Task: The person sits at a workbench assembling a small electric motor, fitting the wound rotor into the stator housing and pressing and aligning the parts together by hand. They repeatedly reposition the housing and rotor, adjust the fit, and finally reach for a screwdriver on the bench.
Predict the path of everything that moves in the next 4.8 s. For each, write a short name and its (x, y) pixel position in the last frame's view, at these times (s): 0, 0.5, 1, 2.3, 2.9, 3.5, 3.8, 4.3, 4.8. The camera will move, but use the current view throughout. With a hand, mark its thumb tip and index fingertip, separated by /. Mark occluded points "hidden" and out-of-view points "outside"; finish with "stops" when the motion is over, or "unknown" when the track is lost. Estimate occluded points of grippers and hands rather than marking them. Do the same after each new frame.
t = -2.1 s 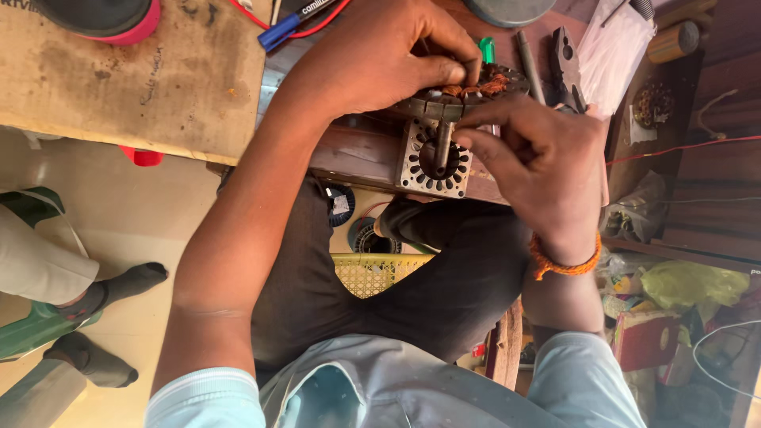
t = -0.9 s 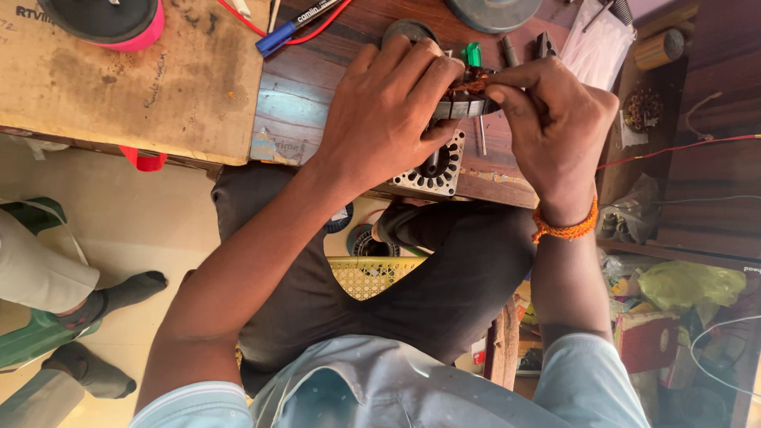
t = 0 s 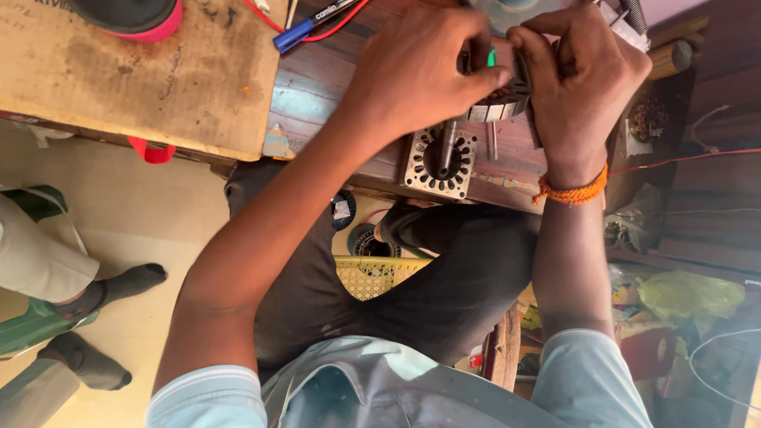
round copper-wound rotor with shaft: (482, 100) (460, 101) (461, 100) (480, 102) (460, 100) (463, 100) (473, 96) (457, 98) (481, 103)
left hand: (505, 77)/(470, 61) (456, 88)/(470, 85) (457, 85)/(462, 79) (506, 75)/(483, 26) (463, 95)/(473, 87) (462, 86)/(479, 75) (466, 149)/(470, 91) (438, 123)/(437, 99) (454, 128)/(466, 96)
right hand: (527, 27)/(535, 27) (465, 126)/(481, 115) (449, 157)/(456, 154) (520, 41)/(524, 36) (456, 138)/(469, 132) (464, 152)/(465, 149) (464, 165)/(462, 158) (456, 172)/(455, 160) (468, 167)/(466, 162)

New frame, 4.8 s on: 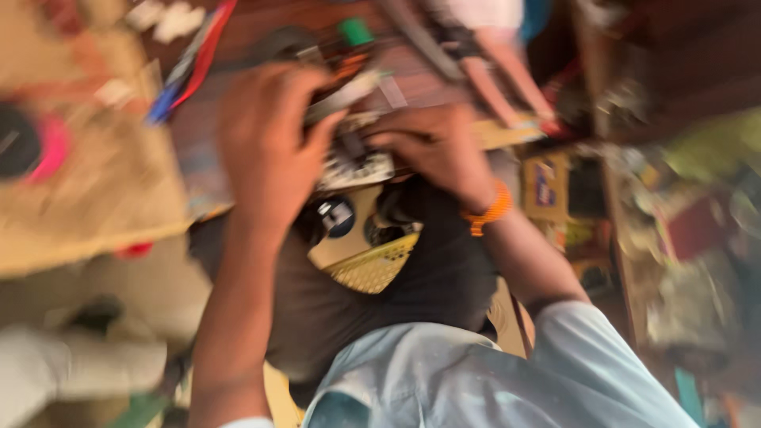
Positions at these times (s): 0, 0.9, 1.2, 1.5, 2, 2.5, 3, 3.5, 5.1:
round copper-wound rotor with shaft: (339, 86) (337, 83) (336, 82) (289, 95) (322, 79) (316, 91) (321, 88) (319, 94) hidden
left hand: (334, 119)/(315, 90) (324, 116)/(316, 83) (328, 125)/(309, 90) (287, 57)/(275, 26) (288, 82)/(287, 60) (302, 76)/(305, 60) (305, 79)/(310, 58) (311, 95)/(309, 64) unknown
right hand: (381, 141)/(378, 137) (357, 42)/(362, 42) (319, 20)/outside (256, 16)/outside (341, 61)/(335, 36) (350, 83)/(351, 72) (342, 143)/(334, 134) (349, 167)/(342, 160) (323, 19)/(353, 16)

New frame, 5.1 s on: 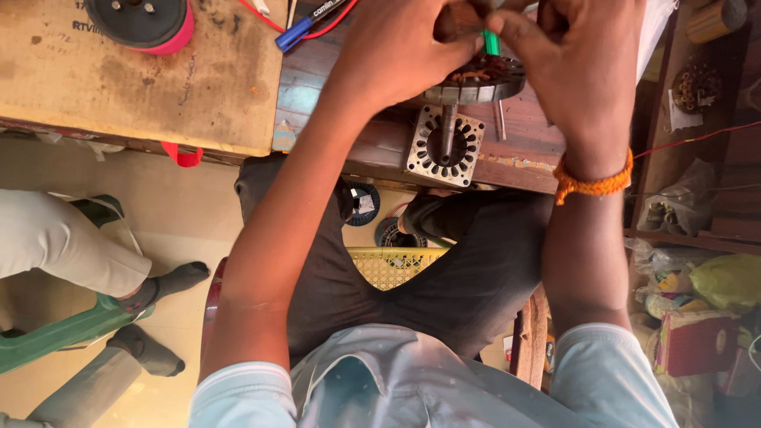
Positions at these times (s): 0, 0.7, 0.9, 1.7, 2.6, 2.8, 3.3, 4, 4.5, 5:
round copper-wound rotor with shaft: hidden (459, 82) (474, 76) (477, 83) (459, 79) (458, 80) (477, 79) (473, 74) (459, 79) (465, 81)
right hand: (496, 15)/(526, 24) (454, 143)/(450, 139) (462, 154)/(457, 149) (519, 46)/(523, 41) (465, 129)/(468, 116) (449, 153)/(445, 147) (532, 130)/(536, 123) (517, 17)/(529, 15) (476, 115)/(480, 107) (462, 157)/(455, 147)

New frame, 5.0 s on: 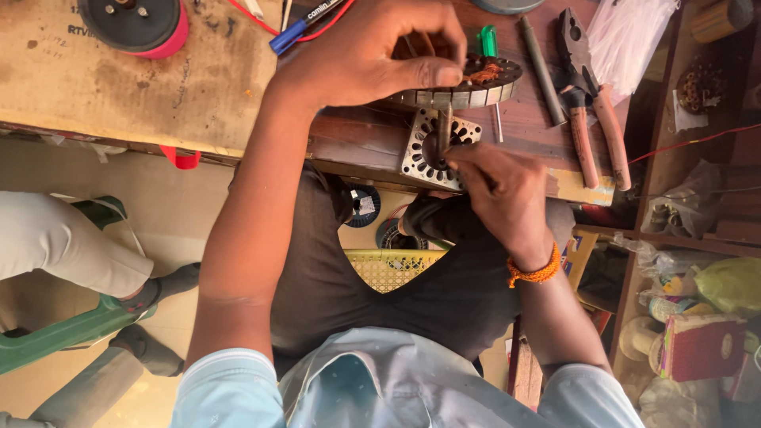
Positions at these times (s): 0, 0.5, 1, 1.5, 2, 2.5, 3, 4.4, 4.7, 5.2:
round copper-wound rotor with shaft: (459, 83) (470, 81) stops
left hand: (456, 76)/(447, 58) (470, 114)/(466, 52) (464, 104)/(466, 63) (463, 109)/(467, 67) (463, 110)/(466, 63) (463, 107)/(465, 66) (466, 109)/(466, 67) (469, 113)/(464, 66) (468, 114)/(464, 67) (474, 113)/(465, 68)
right hand: (458, 159)/(451, 150) (507, 151)/(506, 144) (506, 101)/(514, 102) (525, 75)/(526, 87) (525, 57)/(530, 69) (531, 42)/(535, 41) (507, 19)/(517, 29) (505, 36)/(515, 36) (516, 55)/(533, 57) unknown

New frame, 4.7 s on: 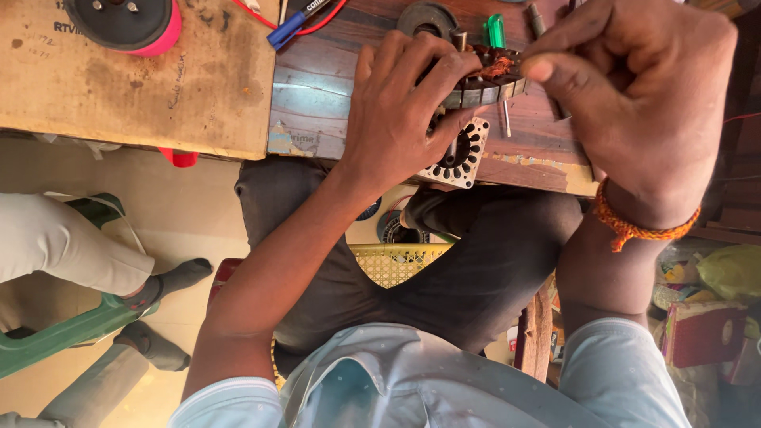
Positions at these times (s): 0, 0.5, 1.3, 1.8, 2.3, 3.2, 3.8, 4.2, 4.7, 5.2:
round copper-wound rotor with shaft: (478, 78) (479, 78) (448, 82) (460, 77) stops
left hand: (475, 110)/(472, 61) (482, 108)/(474, 62) (447, 60)/(457, 52) (448, 38)/(456, 28) (458, 179)/(450, 136) (393, 171)/(396, 169) (392, 152)/(401, 156) (411, 169)/(421, 170) (483, 125)/(431, 57) (460, 99)/(443, 62)

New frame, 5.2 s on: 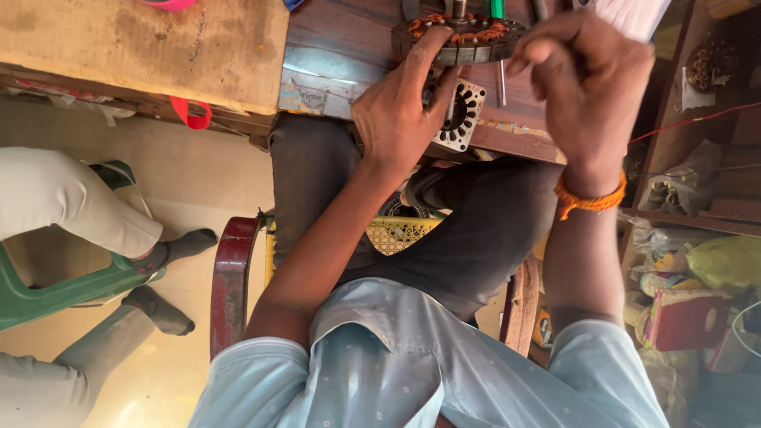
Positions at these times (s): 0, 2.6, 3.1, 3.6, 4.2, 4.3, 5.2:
left hand: (458, 64)/(442, 24) (407, 178)/(400, 138) (426, 194)/(420, 152) (415, 224)/(439, 200) (435, 237)/(455, 223) (438, 232)/(459, 218) (451, 16)/(470, 2)
right hand: (530, 32)/(527, 51) outside/(480, 3) outside (496, 5)/(511, 1) (478, 109)/(466, 101) (470, 98)/(462, 84) (462, 95)/(446, 118)

